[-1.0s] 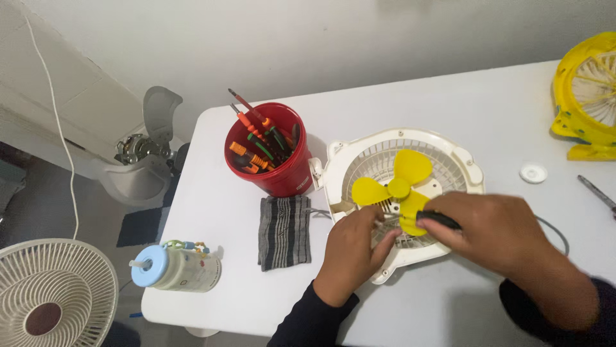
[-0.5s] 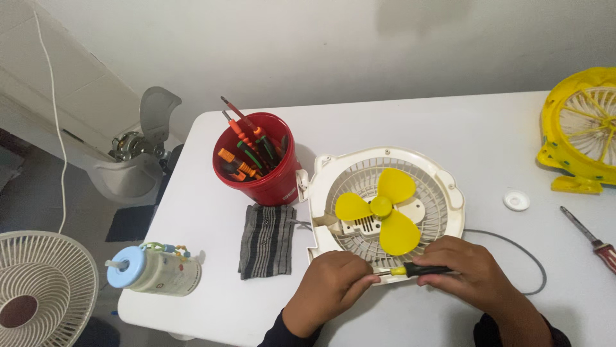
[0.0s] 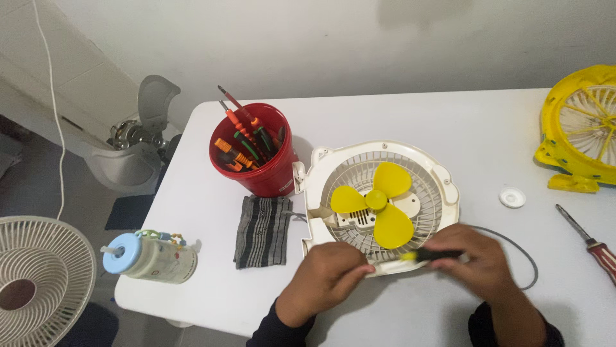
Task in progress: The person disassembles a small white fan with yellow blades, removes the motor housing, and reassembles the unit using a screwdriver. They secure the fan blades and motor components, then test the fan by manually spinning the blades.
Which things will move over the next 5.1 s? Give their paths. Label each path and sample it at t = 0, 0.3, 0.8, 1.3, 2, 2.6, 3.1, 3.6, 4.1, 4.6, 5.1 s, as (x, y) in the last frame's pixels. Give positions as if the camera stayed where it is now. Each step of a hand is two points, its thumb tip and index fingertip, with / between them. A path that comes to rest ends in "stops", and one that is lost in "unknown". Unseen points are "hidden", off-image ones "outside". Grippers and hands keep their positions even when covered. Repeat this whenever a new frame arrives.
small white fan with yellow blades: (378, 207) (378, 207) (385, 215) (379, 212) (385, 210) (389, 213) (392, 212) (388, 216) stops
black and yellow screwdriver: (422, 255) (484, 230) (441, 214) (413, 230) (441, 230) (506, 211) (458, 211) (453, 215) (427, 229) (386, 219) (381, 214)
left hand: (367, 271)/(357, 272) outside outside outside (330, 260)/(318, 230) (392, 344)/(418, 323) outside (359, 246)/(357, 219) (366, 265)/(359, 217) stops
right hand: (439, 264)/(439, 243) (505, 242)/(493, 226) (464, 223)/(458, 210) (425, 235)/(425, 222) (459, 237)/(461, 224) (526, 218)/(524, 211) (478, 220)/(472, 205) (470, 224)/(469, 209) (436, 237)/(446, 216) (396, 229)/(383, 206) (387, 232)/(372, 209)

